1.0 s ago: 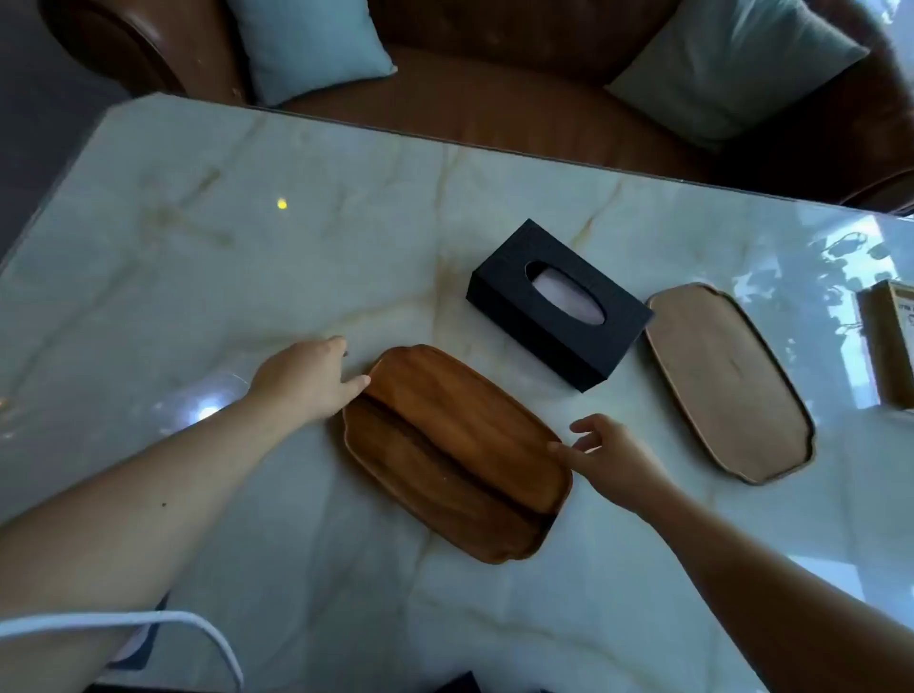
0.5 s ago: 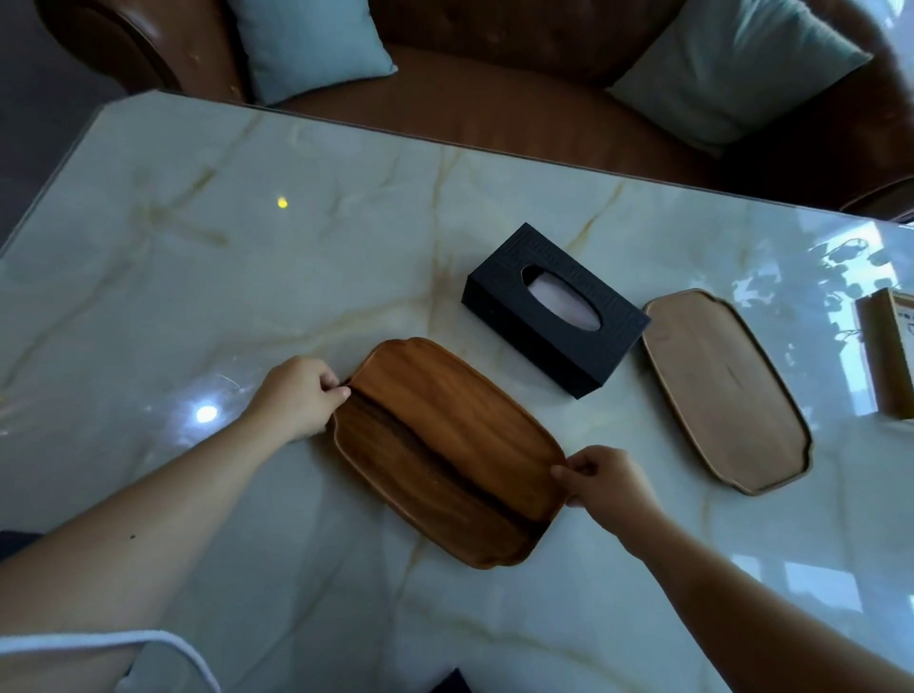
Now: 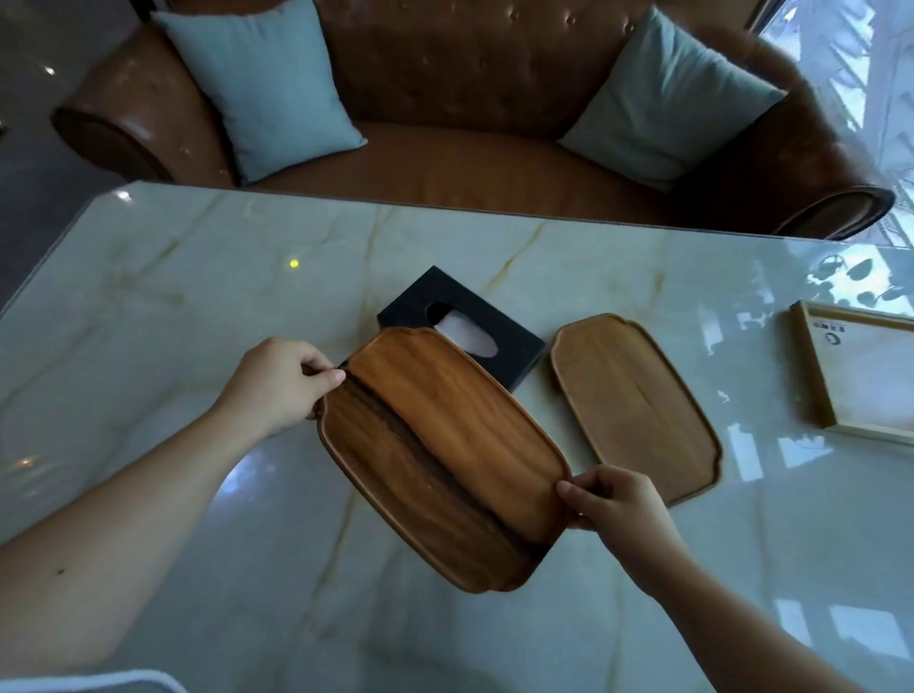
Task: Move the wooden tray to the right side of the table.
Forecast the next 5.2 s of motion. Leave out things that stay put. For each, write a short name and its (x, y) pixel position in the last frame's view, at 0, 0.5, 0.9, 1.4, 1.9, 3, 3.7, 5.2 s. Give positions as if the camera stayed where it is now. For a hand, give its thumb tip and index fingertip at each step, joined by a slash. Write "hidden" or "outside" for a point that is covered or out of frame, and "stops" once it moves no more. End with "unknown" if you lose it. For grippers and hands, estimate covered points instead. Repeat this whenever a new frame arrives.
dark-striped wooden tray: (444, 457) (596, 405) (615, 403) (606, 413) (599, 423) (607, 425) (710, 457) (813, 528)
left hand: (339, 375)/(334, 384) (529, 300)/(519, 300) (572, 304)/(564, 307) (564, 315)/(558, 319) (563, 320)/(561, 325) (619, 316)/(601, 319) (733, 407)/(705, 412) (895, 508)/(849, 500)
right hand: (558, 486)/(565, 499) (716, 458)/(721, 475) (724, 451)/(732, 468) (713, 453)/(724, 469) (713, 460)/(730, 473) (733, 509)/(733, 522) outside outside

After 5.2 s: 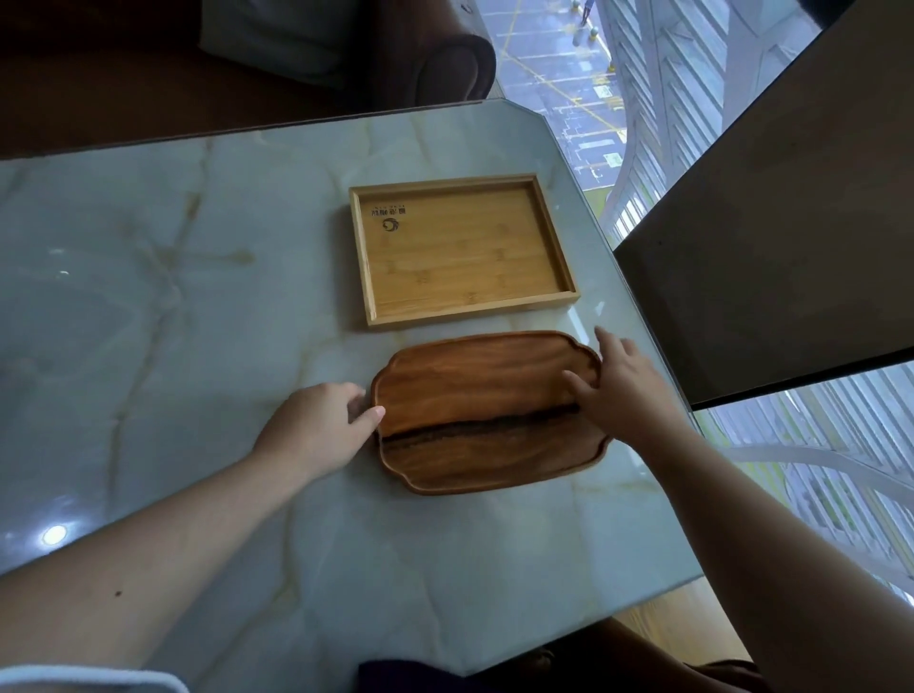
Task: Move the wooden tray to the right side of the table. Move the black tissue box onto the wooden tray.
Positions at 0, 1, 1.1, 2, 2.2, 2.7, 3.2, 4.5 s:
dark-striped wooden tray: (490, 412) (564, 357) stops
black tissue box: outside outside outside outside outside outside outside (459, 233)
left hand: (384, 407)/(365, 409) outside outside outside outside outside outside (420, 278)/(406, 169)
right hand: (564, 373)/(597, 332) outside outside outside outside outside outside (501, 275)/(476, 166)

